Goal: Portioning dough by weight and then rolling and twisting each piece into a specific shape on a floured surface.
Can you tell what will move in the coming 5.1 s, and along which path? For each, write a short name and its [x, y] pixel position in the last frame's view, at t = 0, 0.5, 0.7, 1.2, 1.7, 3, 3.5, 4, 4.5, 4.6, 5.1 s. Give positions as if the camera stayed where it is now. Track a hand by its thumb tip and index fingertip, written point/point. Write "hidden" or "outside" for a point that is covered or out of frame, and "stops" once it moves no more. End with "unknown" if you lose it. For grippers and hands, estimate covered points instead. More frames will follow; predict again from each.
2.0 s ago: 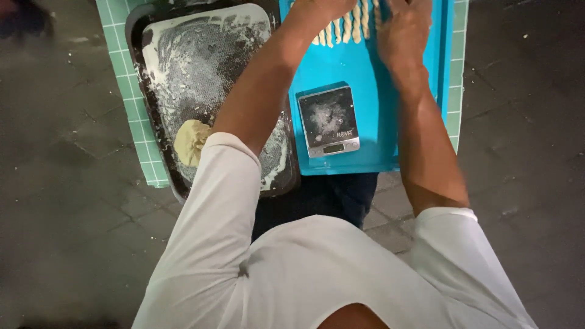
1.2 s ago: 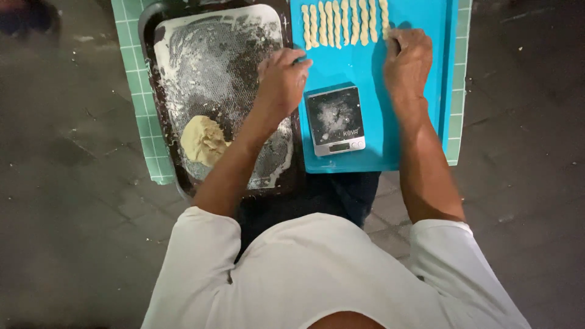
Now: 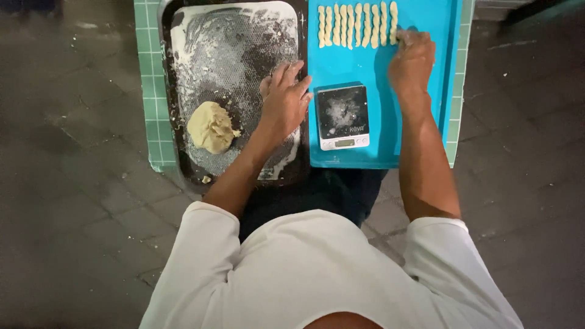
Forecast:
large dough lump: [211, 127] [211, 127] [211, 127] [211, 127] [213, 126] [220, 123] [227, 122] [226, 120] [220, 123] stops
small dough piece: hidden hidden hidden hidden hidden hidden hidden hidden [254, 110] [250, 114] [235, 120]
left hand: [309, 96]/[308, 83] [298, 128]/[299, 115] [307, 134]/[310, 121] [273, 144]/[273, 132] [238, 139]/[204, 107] [245, 141]/[213, 104] [244, 130]/[225, 106] [240, 131]/[224, 100] [237, 130]/[214, 95] [228, 124]/[211, 97] [220, 122]/[214, 104]
right hand: [407, 40]/[398, 33] [398, 91]/[393, 85] [376, 88]/[374, 77] [360, 94]/[356, 91] [297, 107]/[295, 101] [222, 123]/[222, 106] [229, 120]/[222, 111] [228, 123]/[228, 114] [258, 111]/[252, 105] [255, 112]/[250, 105] [236, 120]/[231, 115]

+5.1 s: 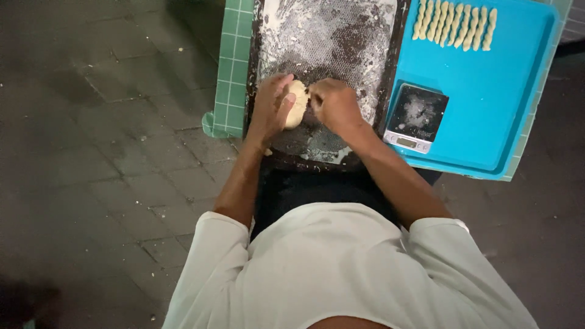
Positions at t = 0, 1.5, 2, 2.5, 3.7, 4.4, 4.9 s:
small dough piece: [313, 98] hidden hidden [358, 117] [424, 106] [349, 119] [314, 81]
left hand: [295, 97]/[291, 78] [303, 105]/[359, 47] [355, 64]/[372, 67] [312, 83]/[351, 45] [322, 83]/[336, 76] [349, 121]/[351, 110] [317, 85]/[316, 72]
right hand: [314, 98]/[311, 92] [309, 116]/[383, 49] [315, 105]/[424, 45] [365, 115]/[387, 56] [418, 117]/[432, 102] [355, 121]/[356, 115] [331, 126]/[323, 124]

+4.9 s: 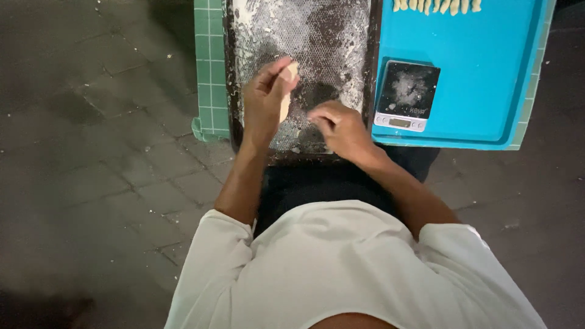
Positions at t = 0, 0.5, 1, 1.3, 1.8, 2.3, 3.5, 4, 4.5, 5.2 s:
small dough piece: [290, 71] [298, 87] [323, 109] hidden hidden hidden hidden hidden hidden [321, 52]
left hand: [292, 75]/[291, 61] [303, 92]/[296, 84] [326, 112]/[320, 100] [247, 35]/[230, 18] [242, 23]/[223, 5] [236, 21]/[223, 7] [234, 24]/[218, 11] [236, 25]/[220, 10] stops
right hand: [317, 115]/[308, 114] [316, 99]/[303, 94] [328, 101]/[323, 97] [336, 87]/[331, 65] outside [292, 43]/[298, 5] [285, 55]/[293, 24] [289, 62]/[287, 26] [288, 66]/[294, 29] [282, 11]/outside

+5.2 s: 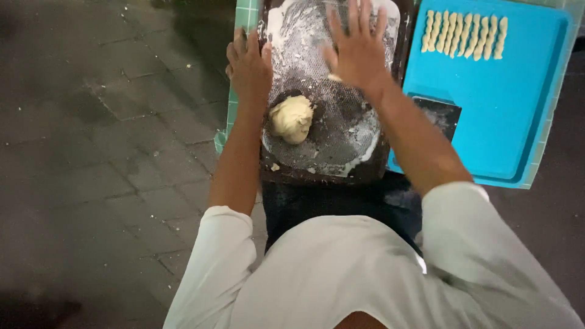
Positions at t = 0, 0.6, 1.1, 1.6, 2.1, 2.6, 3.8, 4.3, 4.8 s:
small dough piece: [348, 81] hidden hidden [350, 61] [350, 67] [357, 90] [358, 84] stops
right hand: [317, 41]/[329, 2] [319, 40]/[330, 6] [320, 47]/[338, 8] [328, 31]/outside [331, 34]/[336, 5] [322, 126]/[346, 93] [312, 118]/[328, 79] [330, 120]/[357, 85] [348, 107]/[367, 77]

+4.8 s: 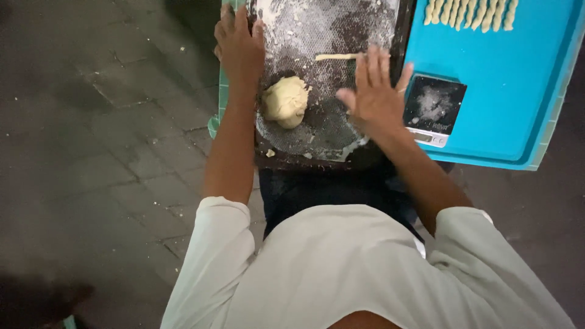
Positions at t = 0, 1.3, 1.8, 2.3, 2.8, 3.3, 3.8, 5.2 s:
small dough piece: [352, 57] [346, 58] [346, 58] [348, 58] [343, 52] [341, 64] [367, 65] [379, 75]
left hand: [258, 25]/[243, 8] [260, 23]/[241, 1] [258, 23]/[242, 4] [261, 24]/[244, 5] [259, 24]/[242, 4] [254, 20]/outside [316, 46]/[324, 28] [363, 78]/[371, 73]
right hand: [343, 87]/[364, 53] [300, 103]/[301, 94] [326, 106]/[335, 77] [305, 104]/[325, 61] [327, 81]/[346, 41] [343, 66]/[341, 58] [373, 57]/[367, 55] [390, 59]/[380, 54]

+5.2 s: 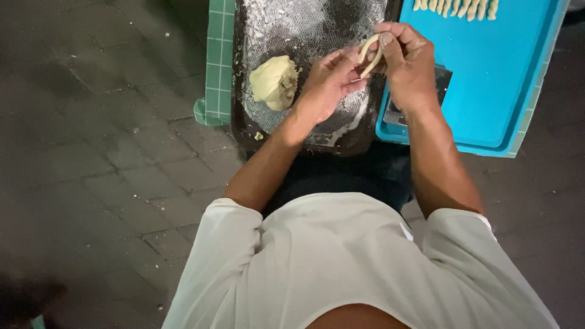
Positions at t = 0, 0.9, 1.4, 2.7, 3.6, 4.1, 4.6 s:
small dough piece: [372, 53] [381, 56] [383, 65] [389, 82] [389, 95] [386, 88] [387, 89]
left hand: [355, 58]/[363, 54] [361, 64]/[364, 51] [366, 67]/[365, 48] [375, 81]/[377, 63] [377, 87]/[383, 93] [372, 79]/[374, 78] [371, 77]/[372, 77]
right hand: [383, 35]/[373, 31] [399, 42]/[395, 34] [402, 59]/[394, 57] [396, 87]/[394, 85] [398, 91]/[397, 83] [387, 96]/[392, 86] [389, 94]/[393, 86]

